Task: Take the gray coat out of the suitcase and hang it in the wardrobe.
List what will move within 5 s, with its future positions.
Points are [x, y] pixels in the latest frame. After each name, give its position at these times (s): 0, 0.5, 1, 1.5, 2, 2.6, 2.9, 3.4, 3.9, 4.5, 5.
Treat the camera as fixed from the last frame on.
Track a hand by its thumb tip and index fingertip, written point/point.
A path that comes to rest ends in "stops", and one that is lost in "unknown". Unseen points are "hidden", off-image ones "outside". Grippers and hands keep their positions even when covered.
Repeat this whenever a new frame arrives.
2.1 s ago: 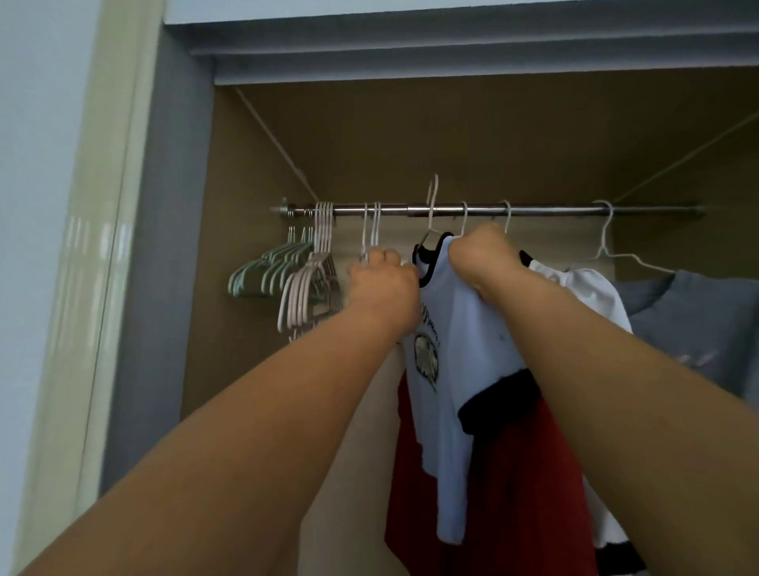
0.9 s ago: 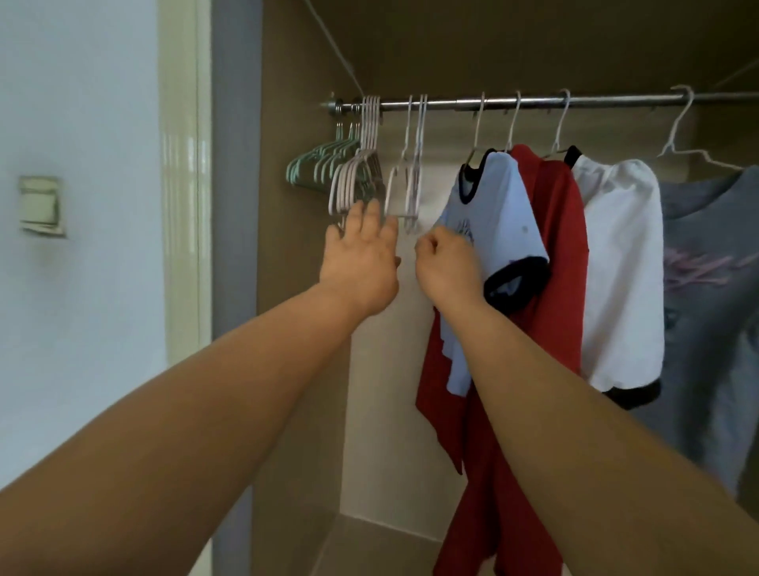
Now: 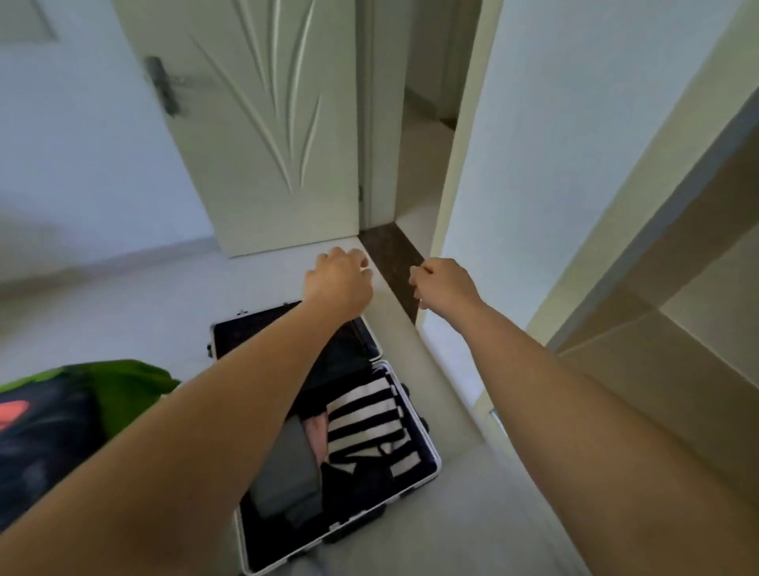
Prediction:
gray zip-up coat: [288, 469] [288, 469] [288, 469] [281, 467] [259, 424] [200, 301] [184, 203] [220, 229] [244, 214] [224, 240] [241, 230]
left hand: [366, 265]/[362, 260] [249, 355]/[250, 354] [255, 444]/[256, 445] [259, 470]/[259, 471] [262, 422]/[236, 408] [183, 269]/[180, 260] [117, 108]/[115, 95] [154, 138]/[108, 96] [210, 209]/[195, 168] [214, 83]/[214, 79] [103, 124]/[132, 127]
right hand: [414, 267]/[410, 287] [287, 355]/[290, 370] [290, 448]/[295, 456] [287, 459]/[288, 460] [255, 385]/[250, 386] [216, 256]/[205, 261] [225, 244]/[238, 218] [209, 135]/[211, 151] [250, 112]/[242, 123] [196, 125]/[189, 113] [180, 87]/[187, 90]

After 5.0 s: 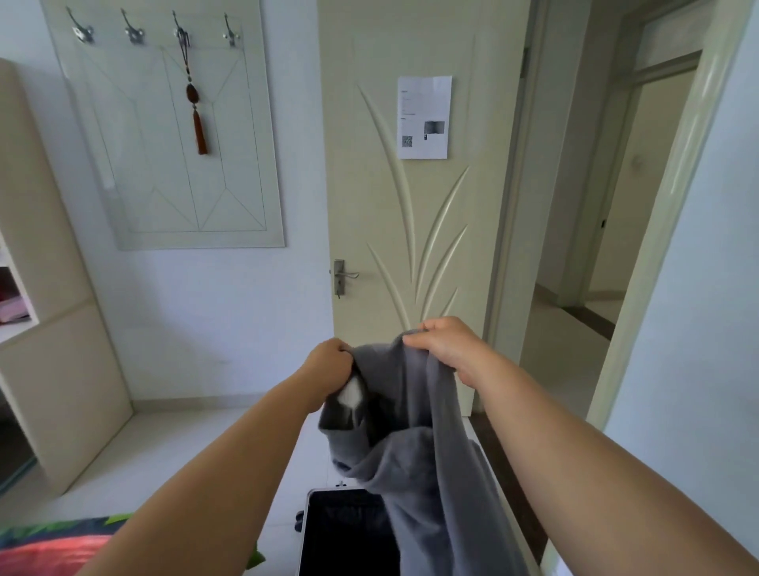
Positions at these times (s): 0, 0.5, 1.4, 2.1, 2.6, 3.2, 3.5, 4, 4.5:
gray zip-up coat: [415, 457] [416, 491] outside outside outside outside outside outside outside
left hand: [340, 357]/[355, 357] [448, 381]/[444, 370] outside outside outside outside outside outside unknown
right hand: [402, 340]/[404, 340] [444, 396]/[436, 384] outside unknown

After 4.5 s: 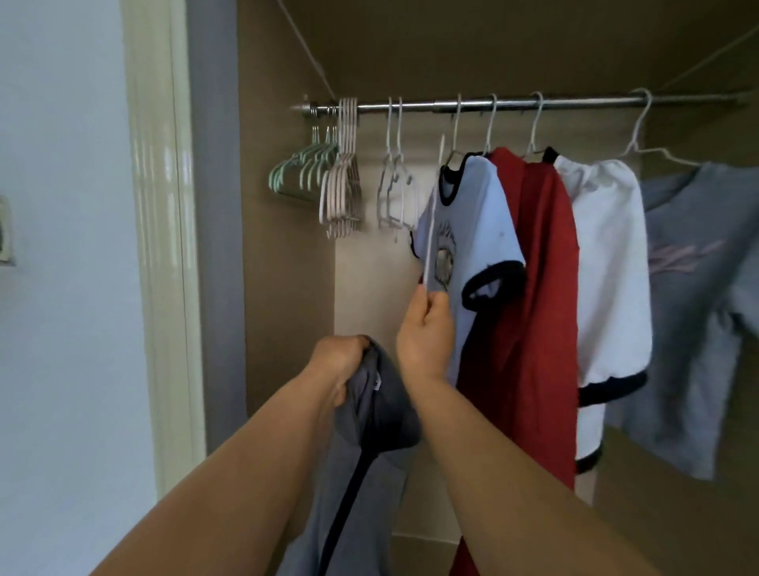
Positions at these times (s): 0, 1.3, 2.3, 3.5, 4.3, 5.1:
gray zip-up coat: [362, 469] outside outside outside outside outside
white plastic hanger: [431, 243] outside outside outside outside outside
left hand: [370, 348]/[375, 356] outside outside outside outside outside
right hand: [423, 288]/[414, 314] outside outside outside outside outside

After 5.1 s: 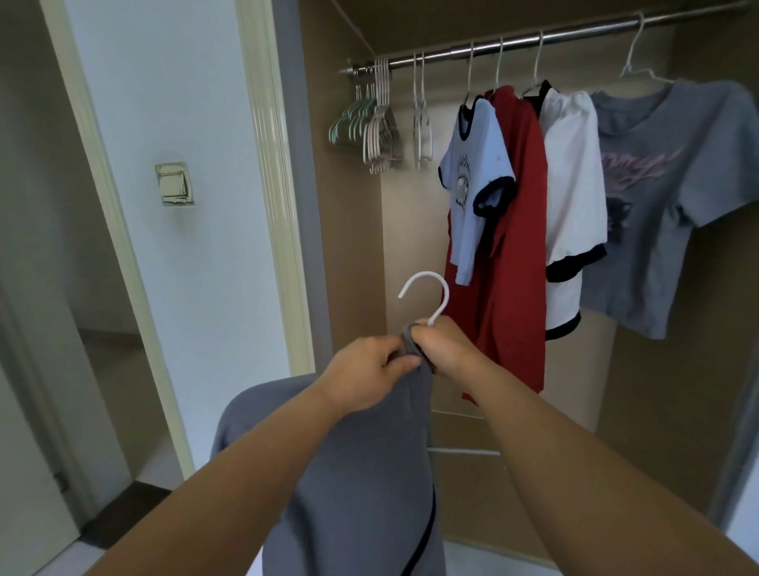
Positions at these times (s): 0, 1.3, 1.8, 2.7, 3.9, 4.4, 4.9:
gray zip-up coat: [350, 475] [307, 458] [318, 451] [341, 430] [343, 427] [368, 420] [407, 418]
white plastic hanger: [425, 368] [299, 327] [294, 329] [306, 319] [321, 324] [351, 298] [395, 287]
left hand: [413, 352]/[399, 368] [281, 308]/[290, 331] [274, 312]/[285, 336] [286, 308]/[298, 323] [305, 311]/[312, 333] [316, 303]/[318, 304] [247, 317]/[256, 304]
right hand: [409, 341]/[409, 350] [405, 375]/[416, 398] [432, 370]/[426, 369] [462, 334]/[460, 331] [388, 298]/[385, 316] [388, 296]/[411, 307] [433, 288]/[448, 297]

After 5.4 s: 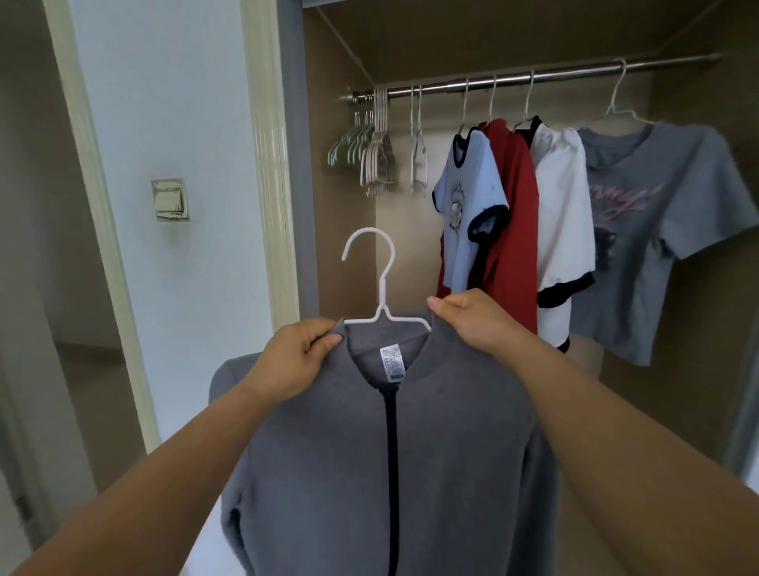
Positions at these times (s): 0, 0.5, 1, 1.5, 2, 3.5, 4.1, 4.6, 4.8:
gray zip-up coat: [385, 457] [352, 442] [331, 450] [335, 444] [351, 439] [446, 275] [450, 232] stops
white plastic hanger: [384, 327] [326, 312] [315, 320] [307, 319] [328, 317] [447, 154] [434, 114] [435, 122] [440, 125]
left hand: [336, 332]/[344, 348] [281, 324]/[285, 341] [269, 331]/[283, 341] [267, 331]/[278, 345] [290, 321]/[296, 335] [432, 191]/[434, 175] [420, 157]/[421, 131] [409, 162]/[410, 148] [410, 168]/[412, 150]
right hand: [426, 296]/[455, 320] [451, 315]/[460, 339] [435, 338]/[438, 358] [417, 332]/[412, 327] [414, 353]/[430, 365] [445, 189]/[446, 186] [437, 141]/[433, 141] [439, 142]/[436, 141] [442, 139]/[448, 145]

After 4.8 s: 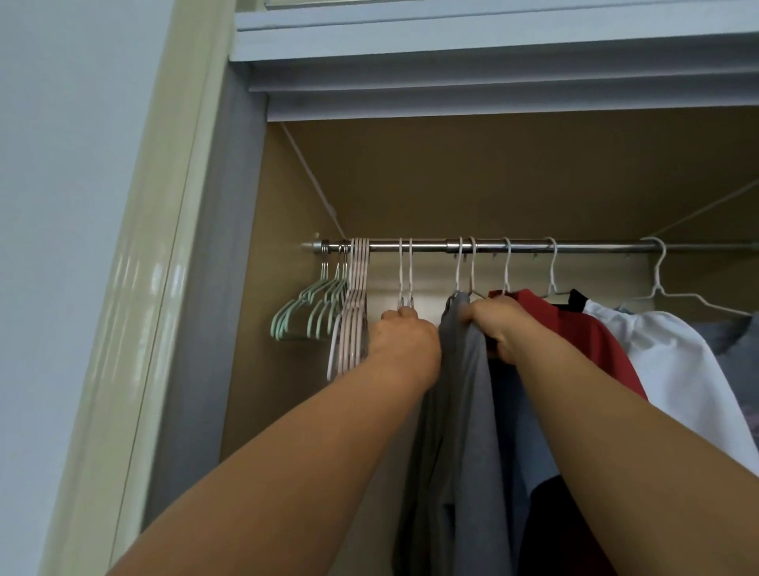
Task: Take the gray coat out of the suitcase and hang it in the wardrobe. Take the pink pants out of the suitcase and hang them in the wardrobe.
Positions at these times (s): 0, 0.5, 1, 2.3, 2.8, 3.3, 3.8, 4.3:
gray zip-up coat: [457, 439] [486, 533] [486, 533] hidden hidden hidden hidden hidden
white plastic hanger: [458, 289] [503, 303] hidden hidden hidden hidden hidden hidden
left hand: [414, 351]/[414, 320] [417, 418]/[397, 352] outside unknown
right hand: [462, 308]/[466, 318] [457, 376]/[445, 392] outside unknown

